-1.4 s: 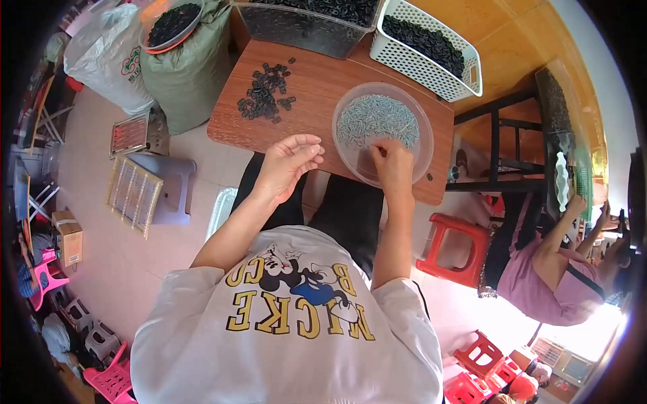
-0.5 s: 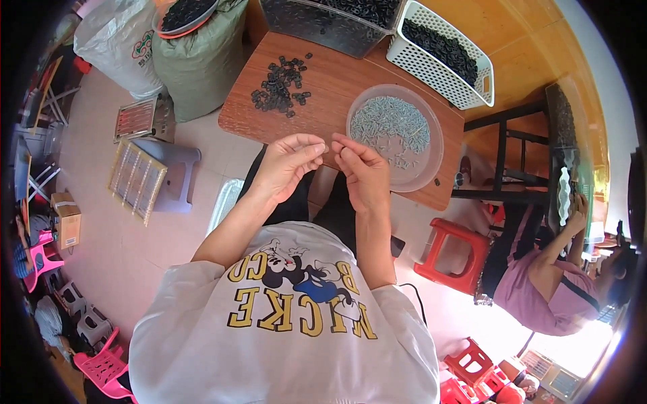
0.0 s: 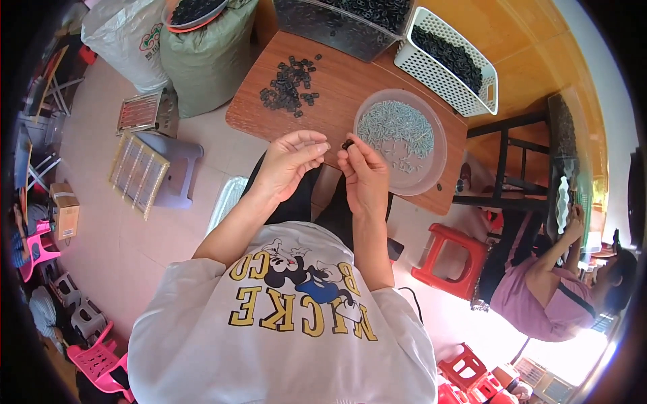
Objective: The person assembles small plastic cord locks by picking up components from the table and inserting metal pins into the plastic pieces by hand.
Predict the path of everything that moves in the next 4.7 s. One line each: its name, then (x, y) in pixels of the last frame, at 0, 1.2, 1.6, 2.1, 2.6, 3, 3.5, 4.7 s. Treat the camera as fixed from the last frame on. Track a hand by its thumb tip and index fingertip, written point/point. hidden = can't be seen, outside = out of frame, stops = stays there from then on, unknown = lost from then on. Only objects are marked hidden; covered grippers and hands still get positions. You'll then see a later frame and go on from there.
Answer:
small black plastic plunger: (347, 144) (332, 151) (330, 152) (329, 152) (326, 150) (325, 152) (323, 155) (327, 158)
left hand: (320, 146)/(322, 138) (318, 149)/(319, 139) (315, 148)/(316, 141) (317, 150)/(317, 141) (315, 149)/(318, 140) (314, 149)/(315, 137) (312, 151)/(315, 138) (287, 103)/(289, 91)
right hand: (353, 147)/(351, 137) (338, 154)/(338, 145) (336, 156)/(337, 148) (335, 157)/(335, 149) (331, 156)/(330, 148) (330, 157)/(329, 151) (327, 159)/(326, 155) (331, 161)/(330, 157)

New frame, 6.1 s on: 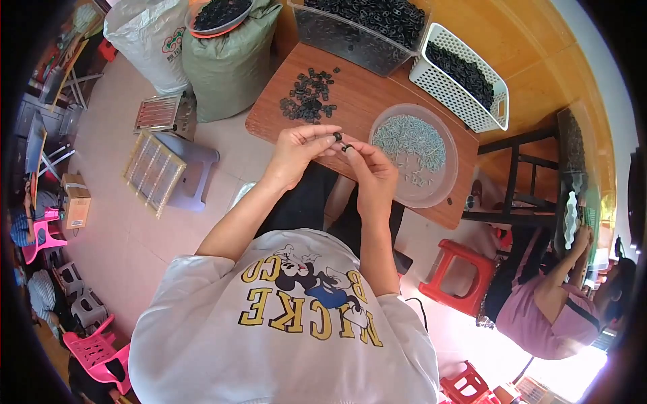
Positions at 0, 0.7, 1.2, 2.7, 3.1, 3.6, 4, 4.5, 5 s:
small black plastic plunger: (347, 147) (350, 148) (338, 154) (330, 159) hidden hidden hidden hidden hidden
black oval cord lock shell: (338, 136) (330, 141) (324, 142) (330, 153) (330, 155) (330, 159) (330, 163) (332, 158) hidden
left hand: (330, 138)/(336, 128) (318, 140)/(333, 133) (317, 144)/(326, 135) (322, 157)/(326, 149) (322, 163)/(326, 151) (320, 169)/(326, 154) (319, 171)/(322, 155) (317, 173)/(319, 147) (303, 181)/(306, 168)
right hand: (351, 152)/(347, 143) (355, 152)/(355, 145) (344, 156)/(343, 151) (336, 160)/(337, 154) (333, 163)/(335, 145) (332, 170)/(334, 151) (331, 172)/(333, 154) (340, 165)/(342, 150) (449, 84)/(457, 76)

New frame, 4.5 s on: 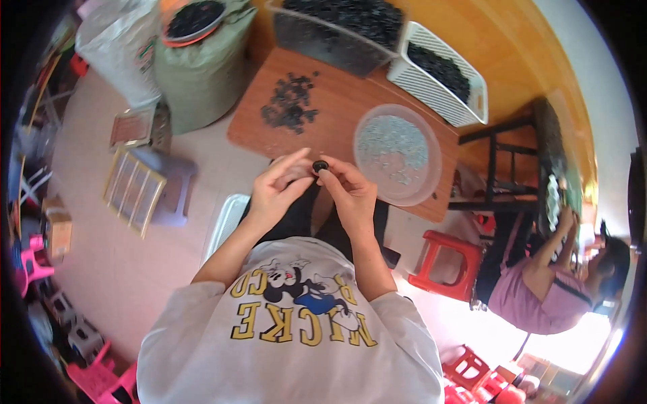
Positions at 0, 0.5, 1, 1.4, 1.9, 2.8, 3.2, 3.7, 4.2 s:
small black plastic plunger: hidden hidden hidden (308, 103) (344, 220) (391, 197) (367, 182) (361, 184) (353, 183)
small metal spring pin: hidden hidden hidden hidden hidden (381, 186) (359, 179) (357, 186) hidden
left hand: (306, 181)/(306, 155) (291, 189)/(292, 175) (288, 207)/(292, 199) (283, 197)/(289, 190) (365, 174)/(367, 168) (382, 175)/(384, 175) (349, 173)/(353, 170) (350, 179)/(351, 172) (346, 182)/(347, 177)
right hand: (330, 172)/(331, 157) (432, 84)/(439, 76) (319, 107)/(317, 104) (318, 105)/(318, 102) (349, 222)/(343, 214) (392, 202)/(393, 192) (370, 188)/(370, 180) (365, 190)/(364, 183) (355, 189)/(354, 184)

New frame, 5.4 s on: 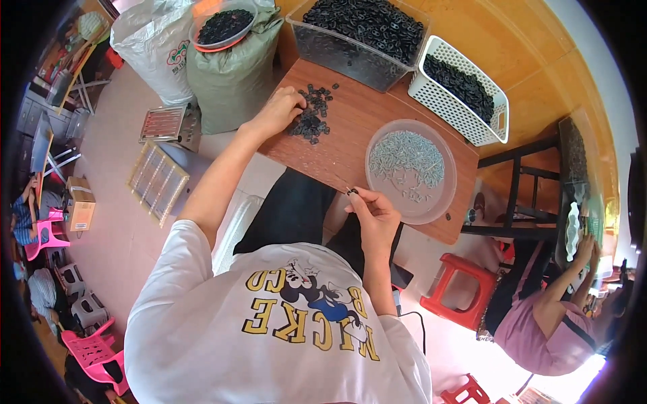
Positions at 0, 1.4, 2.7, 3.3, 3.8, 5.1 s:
small black plastic plunger: (352, 191) (350, 175) hidden hidden hidden hidden
small metal spring pin: (347, 188) (349, 170) hidden hidden hidden hidden
black oval cord lock shell: hidden (348, 162) (350, 180) (343, 179) hidden hidden
left hand: (297, 111)/(302, 102) (335, 161)/(341, 155) (339, 188)/(345, 173) (333, 185)/(339, 173) (303, 145)/(302, 130) (311, 113)/(316, 101)
right hand: (354, 197)/(355, 192) (354, 179)/(356, 172) (351, 189)/(354, 171) (343, 189)/(345, 174) (483, 95)/(490, 85) (355, 232)/(353, 225)

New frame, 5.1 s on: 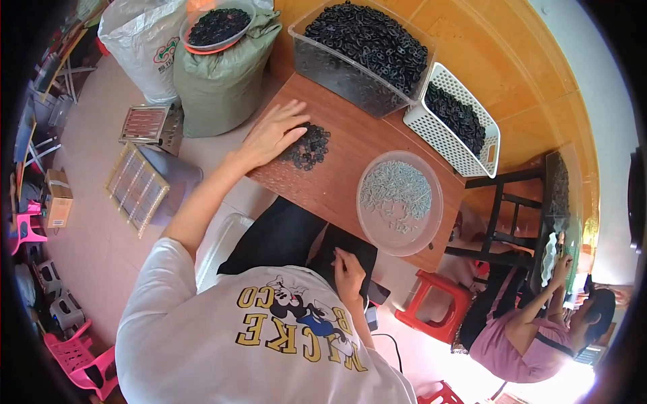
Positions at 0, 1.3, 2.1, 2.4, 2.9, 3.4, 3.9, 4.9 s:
handful of black plastic shells: hidden hidden hidden hidden (388, 49) (390, 43) (388, 91) (357, 150)
left hand: (307, 139)/(312, 124) (294, 236)/(297, 233) (298, 239)/(301, 232) (294, 188)/(298, 178) (375, 26)/(371, 22) (395, 26)/(392, 27) (396, 64)/(396, 59) (356, 137)/(359, 124)
right hand: (339, 257)/(339, 250) (391, 228)/(396, 226) (422, 42)/(426, 38) (418, 37)/(419, 38) (413, 32)/(409, 37) (399, 27)/(394, 24) (405, 62)/(399, 54) (376, 140)/(367, 129)

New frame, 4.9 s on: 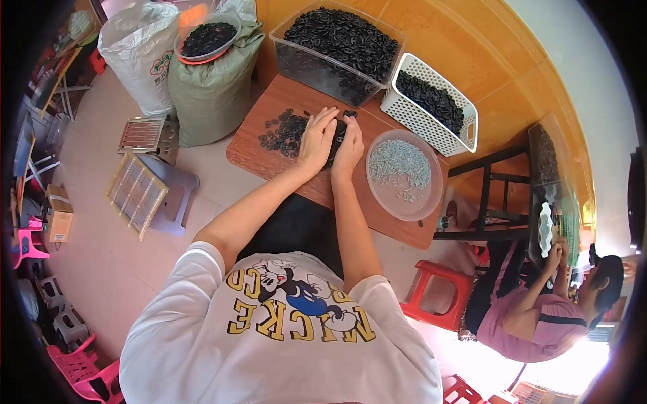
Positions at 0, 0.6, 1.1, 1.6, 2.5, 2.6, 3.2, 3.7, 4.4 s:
handful of black plastic shells: (337, 136) (331, 137) (326, 143) (321, 139) stops
small black plastic plunger: hidden hidden hidden (336, 106) (336, 106) (336, 106) (332, 108) (343, 237) (338, 235)
left hand: (334, 123)/(336, 112) (332, 151)/(341, 138) (322, 133)/(322, 123) (288, 159)/(291, 151) (264, 192)/(269, 186) (263, 192)/(268, 186) (264, 210)/(268, 205) (356, 186)/(359, 179) (385, 185)/(386, 183)
right hand: (354, 125)/(345, 118) (347, 109)/(351, 108) (342, 110)/(340, 106) (351, 109)/(350, 110) (345, 108)/(348, 109) (347, 108)/(350, 109) (335, 108)/(337, 108) (346, 238)/(347, 235) (341, 239)/(342, 235)

